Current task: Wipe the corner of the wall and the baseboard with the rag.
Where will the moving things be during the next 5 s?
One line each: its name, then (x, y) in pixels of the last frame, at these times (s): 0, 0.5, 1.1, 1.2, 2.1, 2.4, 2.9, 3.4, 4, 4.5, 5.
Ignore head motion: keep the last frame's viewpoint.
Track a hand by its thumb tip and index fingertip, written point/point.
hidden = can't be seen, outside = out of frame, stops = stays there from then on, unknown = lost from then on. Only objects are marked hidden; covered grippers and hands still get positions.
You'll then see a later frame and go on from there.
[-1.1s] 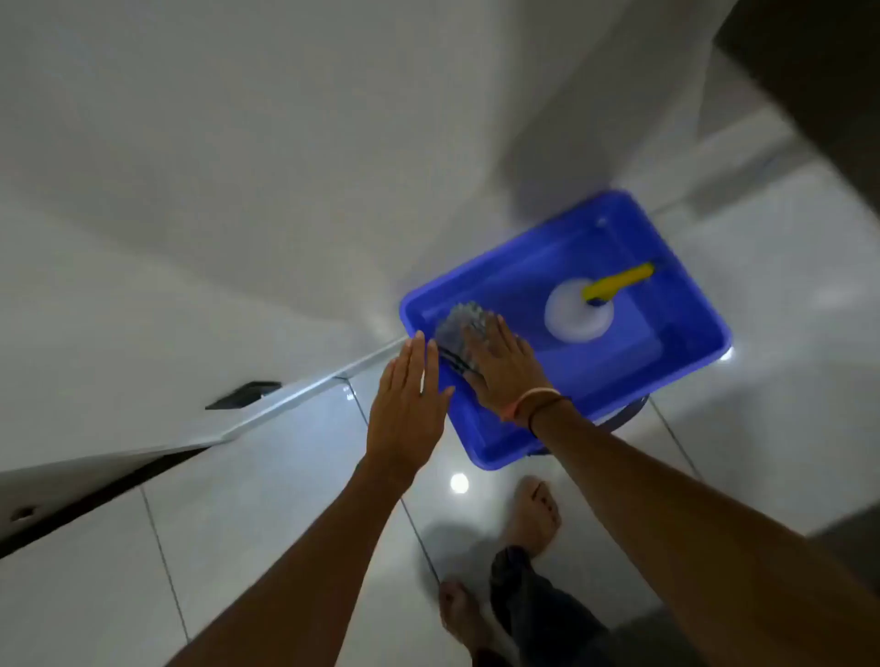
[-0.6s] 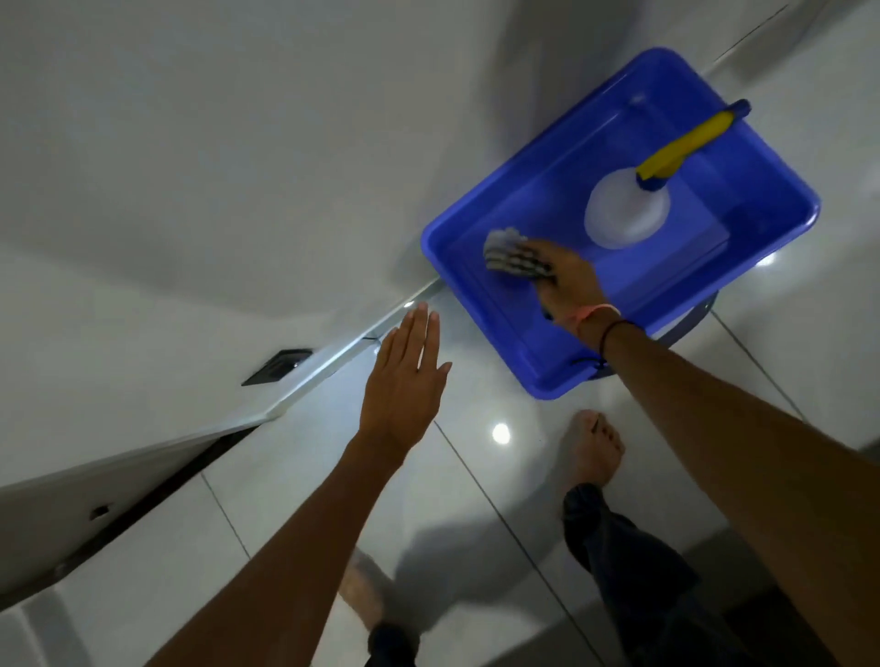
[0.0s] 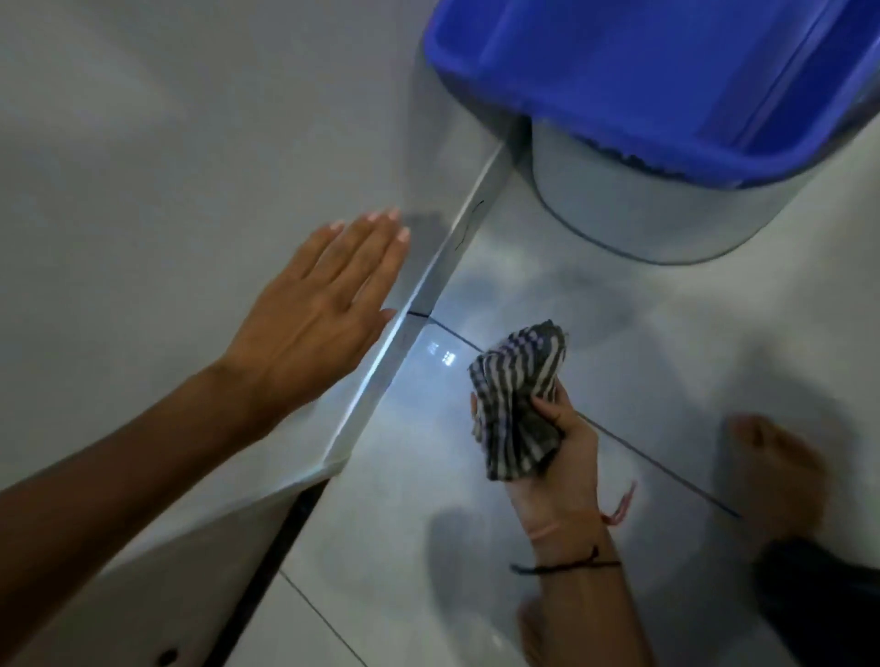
black and white checkered rag: (517, 396) (539, 240) (457, 268) (467, 237) (453, 265) (455, 260) (477, 221) (490, 192) (453, 259) (404, 351) (373, 411)
left hand: (383, 285)/(378, 218) (411, 208)/(436, 126) (406, 216)/(426, 139) (390, 218)/(409, 149) (377, 228)/(395, 149) (376, 221)/(398, 147) (380, 229)/(403, 154) (386, 234)/(411, 156) (355, 269)/(364, 203) (308, 393)/(257, 338) (287, 419)/(245, 361)
right hand: (522, 405)/(514, 357) (538, 254)/(556, 214) (439, 271)/(464, 248) (457, 239)/(481, 220) (443, 266)/(465, 238) (451, 261)/(472, 232) (478, 229)/(494, 197) (488, 185)/(502, 166) (442, 253)/(463, 229) (381, 353)/(401, 319) (340, 436)/(370, 377)

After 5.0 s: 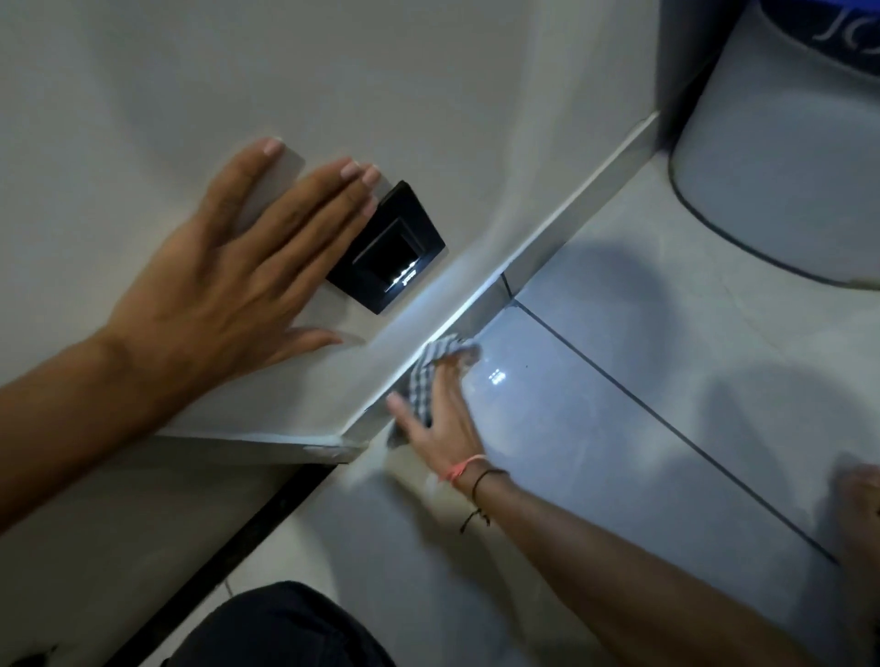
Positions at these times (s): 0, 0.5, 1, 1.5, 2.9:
black and white checkered rag: (429, 380) (395, 408) (386, 419) (390, 409) (618, 162)
left hand: (354, 314)/(352, 178) (348, 298)/(347, 183) (363, 298)/(341, 198) (362, 297)/(335, 196) (473, 154)/(443, 160)
right hand: (384, 394)/(434, 341) (350, 425)/(403, 377) (340, 456)/(389, 392) (334, 435)/(403, 381) (630, 187)/(614, 125)

